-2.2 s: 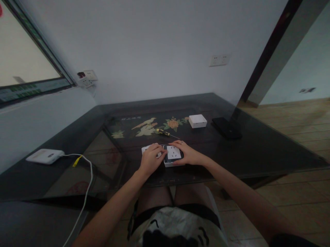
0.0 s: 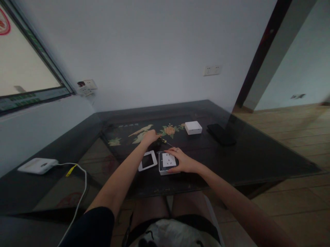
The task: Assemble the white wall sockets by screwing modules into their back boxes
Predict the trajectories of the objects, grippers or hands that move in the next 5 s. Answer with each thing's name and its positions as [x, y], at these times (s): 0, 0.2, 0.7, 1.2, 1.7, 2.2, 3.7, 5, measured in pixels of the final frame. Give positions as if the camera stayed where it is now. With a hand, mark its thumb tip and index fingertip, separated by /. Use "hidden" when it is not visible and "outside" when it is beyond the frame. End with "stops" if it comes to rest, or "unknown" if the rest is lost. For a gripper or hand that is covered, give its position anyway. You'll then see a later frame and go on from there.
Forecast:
yellow and black screwdriver: [162, 138] [162, 137] [137, 134] [146, 145] [148, 144] [149, 145] [156, 143] [157, 139]

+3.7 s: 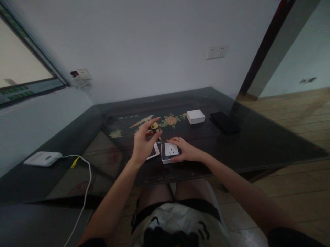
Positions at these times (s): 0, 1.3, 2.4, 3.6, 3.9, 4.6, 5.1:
yellow and black screwdriver: [157, 132] [158, 128] [155, 134] [142, 123] [149, 134] [159, 152] [159, 150]
left hand: [161, 134]/[158, 120] [158, 123]/[159, 115] [158, 129]/[157, 125] [149, 123]/[153, 118] [163, 148]/[165, 145] [166, 162]/[166, 143] [166, 161]/[165, 144]

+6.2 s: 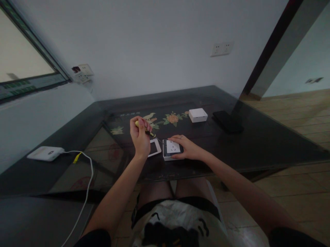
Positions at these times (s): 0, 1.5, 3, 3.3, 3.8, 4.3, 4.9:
yellow and black screwdriver: [148, 132] [161, 128] [159, 131] [158, 131] [153, 123] [162, 131] [162, 131]
left hand: [142, 119]/[144, 122] [162, 125]/[165, 118] [163, 130]/[165, 122] [161, 129]/[163, 121] [151, 120]/[147, 120] [159, 134]/[160, 130] [152, 141]/[154, 133]
right hand: [172, 158]/[167, 140] [172, 158]/[167, 140] [168, 158]/[164, 141] [168, 158]/[164, 141] [175, 138]/[174, 131] [177, 136]/[175, 135] [177, 137]/[175, 136]

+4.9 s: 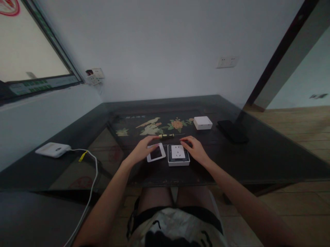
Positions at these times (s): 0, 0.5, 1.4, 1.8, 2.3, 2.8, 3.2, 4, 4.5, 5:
white wall socket with back box: [178, 154] [178, 154] [178, 154] [178, 154] [178, 154] [178, 155] [178, 155] [178, 154] [193, 147] [208, 134]
white socket faceplate frame: [156, 152] [155, 152] [171, 142] [174, 143] [179, 150] [178, 153] [178, 153] [178, 153] [193, 145] [208, 133]
left hand: [158, 145]/[160, 138] [155, 158]/[155, 146] [156, 142]/[161, 137] [171, 157]/[164, 135] [174, 160]/[173, 141] [172, 162]/[173, 144] [172, 164]/[173, 144] [171, 162]/[167, 148] [191, 152]/[189, 139] [209, 140]/[207, 129]
right hand: [182, 143]/[180, 142] [183, 142]/[181, 140] [179, 138]/[178, 134] [183, 143]/[183, 137] [186, 159]/[182, 142] [183, 161]/[181, 145] [184, 163]/[181, 145] [188, 161]/[187, 148] [202, 148]/[199, 141] [216, 132]/[212, 130]

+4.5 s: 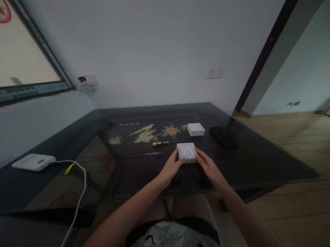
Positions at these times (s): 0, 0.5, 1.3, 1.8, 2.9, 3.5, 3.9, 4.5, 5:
white wall socket with back box: [187, 153] [200, 140] stops
yellow and black screwdriver: [163, 143] [163, 143] [163, 143] [165, 142] [187, 140] stops
white socket faceplate frame: [187, 151] [200, 139] stops
left hand: [185, 159]/[183, 145] [202, 146]/[200, 135] [199, 144]/[192, 132] [163, 145]/[164, 138] [188, 138]/[185, 138] [193, 139]/[186, 135] [193, 138]/[188, 136] [194, 139]/[190, 138] [170, 134]/[173, 133]
right hand: [195, 155]/[193, 147] [208, 138]/[205, 136] [209, 136]/[208, 134] [208, 137]/[207, 134] [210, 137]/[207, 134] [209, 137]/[207, 134] [210, 137]/[207, 134] [210, 137]/[208, 134] [178, 132]/[177, 125]

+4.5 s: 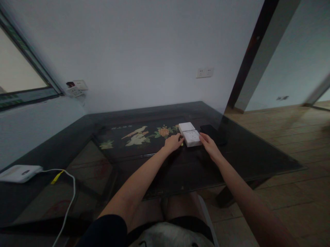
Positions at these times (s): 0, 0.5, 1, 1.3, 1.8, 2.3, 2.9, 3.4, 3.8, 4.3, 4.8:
left hand: [184, 139]/[182, 137] [160, 135]/[163, 134] [155, 138]/[156, 134] [156, 138]/[155, 132] [157, 138]/[158, 134] stops
right hand: [199, 135]/[198, 133] [166, 133]/[165, 127] [152, 142]/[151, 136] unknown

